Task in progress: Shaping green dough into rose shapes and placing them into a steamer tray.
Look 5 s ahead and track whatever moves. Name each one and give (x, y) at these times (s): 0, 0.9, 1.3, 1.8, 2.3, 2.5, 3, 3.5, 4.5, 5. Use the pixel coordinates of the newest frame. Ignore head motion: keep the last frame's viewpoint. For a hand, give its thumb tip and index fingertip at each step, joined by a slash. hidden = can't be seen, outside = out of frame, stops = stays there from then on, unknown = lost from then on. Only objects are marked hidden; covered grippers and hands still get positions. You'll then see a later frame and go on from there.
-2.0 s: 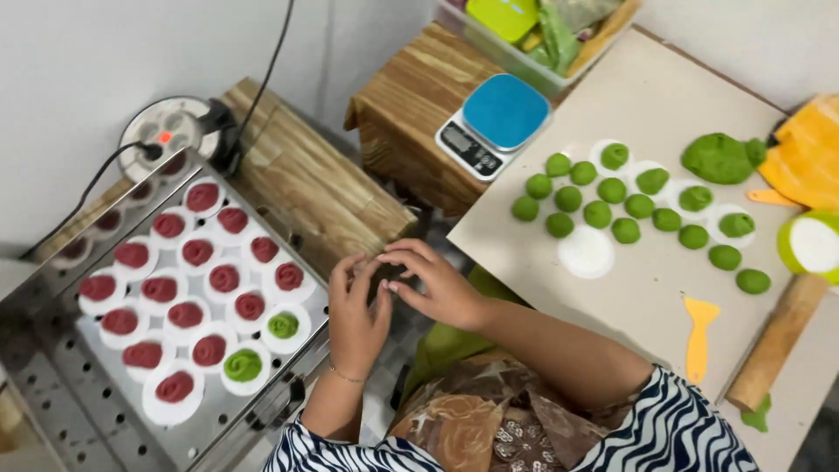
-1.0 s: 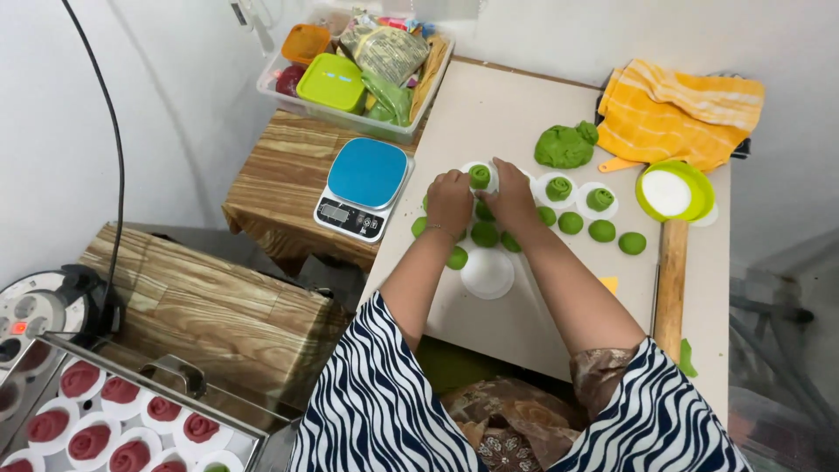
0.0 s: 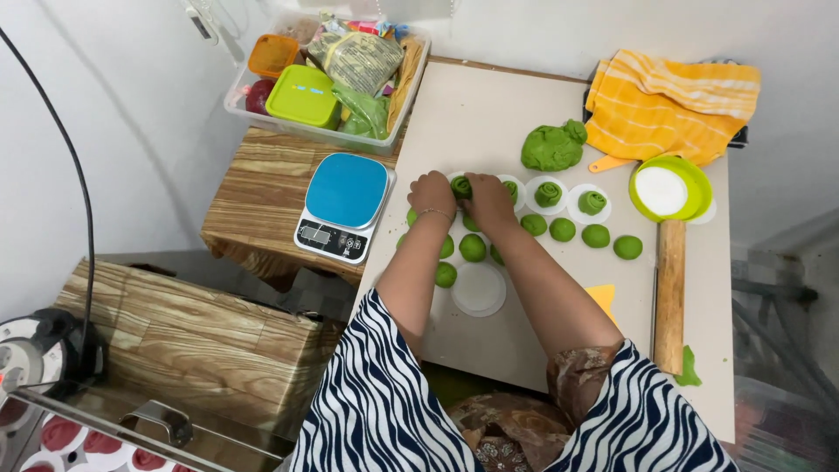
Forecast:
green dough rose on white paper liner: (461, 187) (472, 205) (485, 236) (401, 308) outside outside outside outside outside outside
left hand: (439, 196)/(440, 192) (442, 206)/(451, 204) (467, 230)/(475, 230) (383, 308)/(395, 299) outside/(222, 471) outside outside outside outside (457, 349)/(464, 343)
right hand: (461, 201)/(465, 177) (470, 218)/(477, 185) (487, 254)/(484, 219) (405, 333)/(395, 289) outside/(210, 468) outside outside outside (315, 451)/(299, 436) (486, 327)/(484, 310)

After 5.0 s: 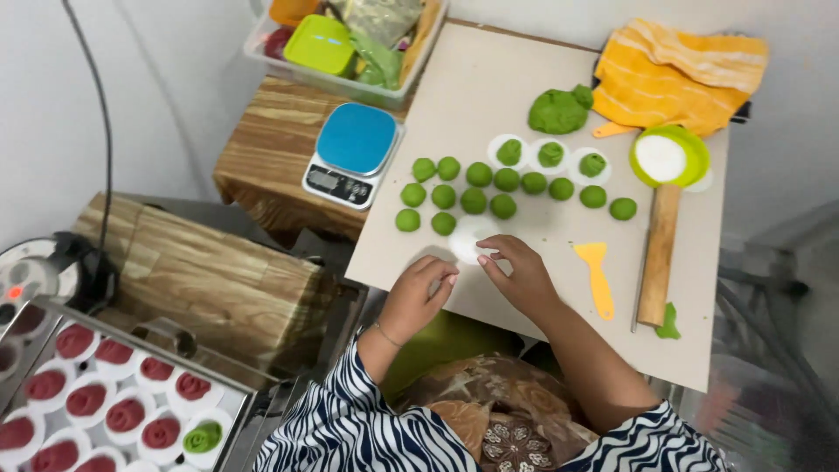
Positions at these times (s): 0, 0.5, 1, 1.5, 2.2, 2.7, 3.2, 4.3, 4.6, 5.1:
green dough rose on white paper liner: (509, 152) (509, 152) (509, 152) (512, 147) (512, 157) (422, 219) (285, 357) outside outside outside
left hand: (452, 276)/(459, 273) (512, 190)/(512, 182) (489, 154)/(489, 147) (500, 142)/(499, 147) (492, 157)/(499, 163) (411, 219)/(415, 213) (283, 356)/(287, 338) outside outside outside
right hand: (481, 260)/(480, 245) (546, 228)/(554, 209) (508, 154)/(514, 126) (513, 154)/(513, 136) (508, 167)/(523, 142) (425, 240)/(429, 202) (305, 365)/(276, 345) (237, 425)/(212, 427) stops

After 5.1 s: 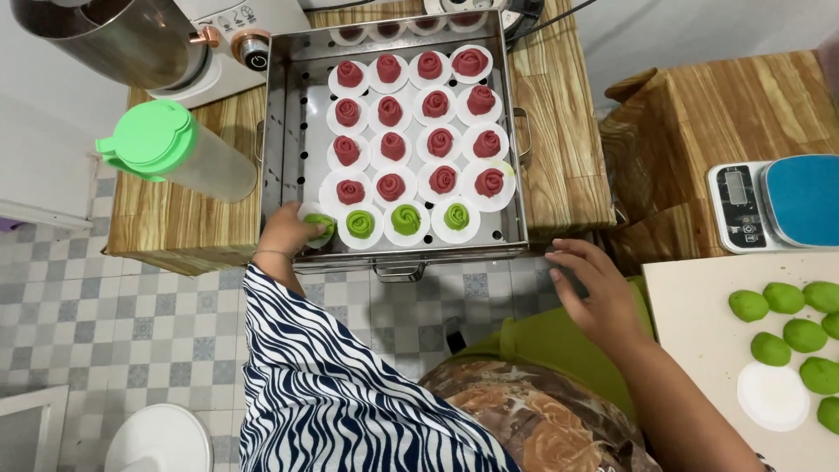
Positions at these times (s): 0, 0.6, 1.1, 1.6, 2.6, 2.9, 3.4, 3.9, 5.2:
left hand: (326, 227)/(305, 211) (311, 224)/(295, 209) (312, 223)/(301, 204) (292, 215)/(285, 209) (754, 424)/(746, 423) outside outside outside outside
right hand: (554, 271)/(550, 257) (555, 276)/(551, 264) (560, 280)/(556, 268) (565, 282)/(561, 272) (833, 467)/(838, 467) outside outside outside outside

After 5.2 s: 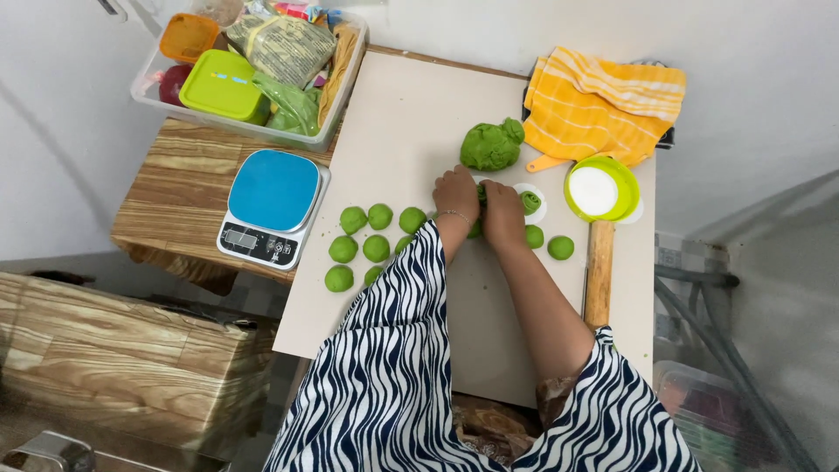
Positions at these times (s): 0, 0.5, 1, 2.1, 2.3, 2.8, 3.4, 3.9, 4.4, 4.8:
green dough rose on white paper liner: (482, 193) (481, 188) (390, 253) outside outside outside outside stops
left hand: (463, 189)/(461, 182) (471, 182)/(466, 176) (369, 246)/(380, 238) outside outside outside outside (132, 462)/(112, 451) (391, 326)/(394, 303) (475, 263)/(476, 242)
right hand: (484, 206)/(482, 186) (476, 202)/(486, 177) (385, 278)/(383, 241) outside outside outside outside (226, 446)/(190, 426) (483, 285)/(498, 263) (543, 226)/(559, 211)

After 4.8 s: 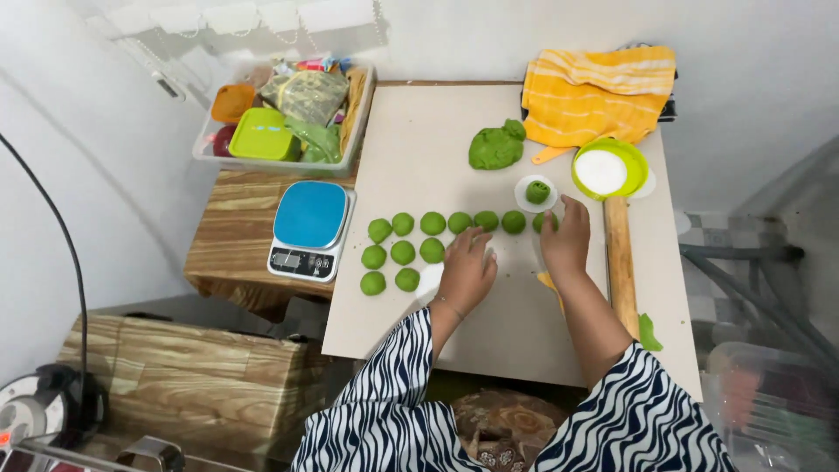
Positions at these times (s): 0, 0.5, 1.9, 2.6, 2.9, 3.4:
green dough rose on white paper liner: (536, 193) (534, 191) (408, 277) outside outside outside
left hand: (493, 256)/(491, 237) (512, 204)/(510, 191) (396, 276)/(400, 269) outside outside outside
right hand: (551, 213)/(565, 198) (533, 201)/(541, 180) (403, 302)/(395, 268) (249, 454)/(207, 431) outside/(203, 459) outside/(222, 460)

